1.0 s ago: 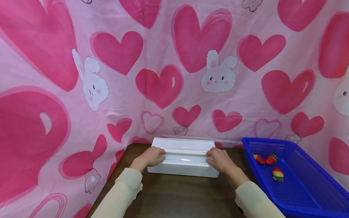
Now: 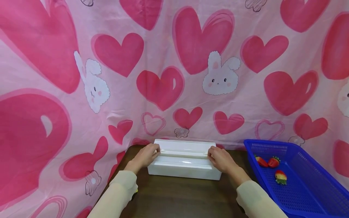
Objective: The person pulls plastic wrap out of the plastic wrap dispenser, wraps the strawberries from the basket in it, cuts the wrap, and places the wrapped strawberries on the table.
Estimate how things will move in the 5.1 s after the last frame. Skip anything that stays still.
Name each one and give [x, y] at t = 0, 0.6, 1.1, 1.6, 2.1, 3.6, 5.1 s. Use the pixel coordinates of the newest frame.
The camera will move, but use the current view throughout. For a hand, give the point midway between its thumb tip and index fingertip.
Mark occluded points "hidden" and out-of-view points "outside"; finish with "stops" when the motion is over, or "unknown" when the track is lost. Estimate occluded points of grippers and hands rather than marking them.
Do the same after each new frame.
clear plastic wrap sheet: hidden hidden [185, 156] [184, 158] [184, 160] [183, 175] [182, 201]
left hand: [158, 156] [158, 152] [157, 152] [154, 153] [151, 155] [138, 184] outside
right hand: [210, 159] [210, 155] [211, 154] [214, 158] [217, 160] [224, 193] outside

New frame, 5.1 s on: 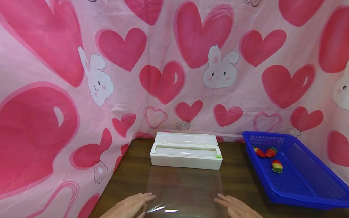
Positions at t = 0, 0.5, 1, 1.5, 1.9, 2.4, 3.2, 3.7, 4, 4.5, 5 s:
clear plastic wrap sheet: [185, 188] [185, 185] [186, 188] [186, 191] [186, 190] [187, 191] [187, 193] [187, 195] [186, 197] [185, 190] [187, 190]
left hand: [148, 209] outside outside outside outside outside outside [155, 209] [173, 195] [172, 192] [169, 191]
right hand: outside outside outside outside outside outside outside [222, 217] [197, 191] [200, 191] [211, 192]

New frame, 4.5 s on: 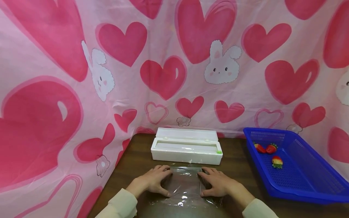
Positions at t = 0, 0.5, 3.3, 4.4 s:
red strawberry: [277, 162] [277, 162] [270, 138] [198, 174]
left hand: [172, 186] [170, 186] [172, 182] [195, 178]
right hand: [200, 186] [211, 187] [274, 144] [198, 179]

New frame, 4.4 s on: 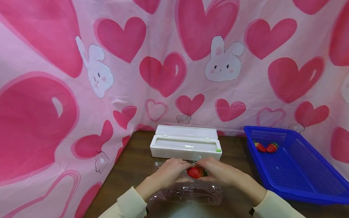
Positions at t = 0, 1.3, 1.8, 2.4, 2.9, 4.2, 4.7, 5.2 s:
red strawberry: [196, 173] [186, 176] stops
clear plastic wrap sheet: [188, 188] [188, 188] [188, 188] [185, 183] [185, 181] [185, 177] stops
left hand: [193, 177] [184, 181] [181, 180] [157, 200] [151, 200] [153, 182] [157, 175] [157, 171]
right hand: [196, 177] [188, 180] [190, 178] [214, 204] [217, 203] [216, 190] [215, 182] [214, 177]

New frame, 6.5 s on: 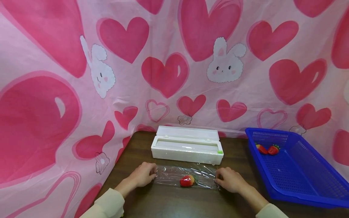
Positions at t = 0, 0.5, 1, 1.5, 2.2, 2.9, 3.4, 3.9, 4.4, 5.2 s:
red strawberry: [188, 181] [188, 181] [188, 181] [188, 181] [188, 181] [187, 181] [186, 181] [185, 177] [184, 171] [185, 169]
clear plastic wrap sheet: [187, 177] [185, 174] [184, 175] [184, 175] [184, 179] [186, 178] [185, 180] [185, 176] [185, 167] [182, 168]
left hand: [155, 177] [171, 175] [158, 180] unknown
right hand: [217, 183] [204, 179] [216, 182] [205, 182] [217, 189] [217, 190] [216, 190] [214, 179] [213, 172] [200, 173]

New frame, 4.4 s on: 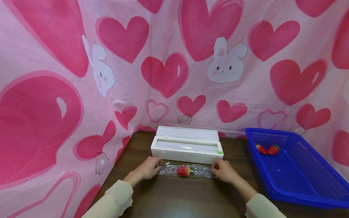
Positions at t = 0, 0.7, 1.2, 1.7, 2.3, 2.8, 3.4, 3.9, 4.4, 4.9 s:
green slide cutter: [220, 153] [220, 153] [220, 153] [220, 153] [220, 153] [221, 153] hidden hidden hidden [158, 146]
left hand: [160, 168] [170, 172] [158, 172] [153, 169] [190, 154] [220, 153] [223, 153] [220, 153] [213, 153] [163, 148]
right hand: [213, 173] [200, 173] unknown

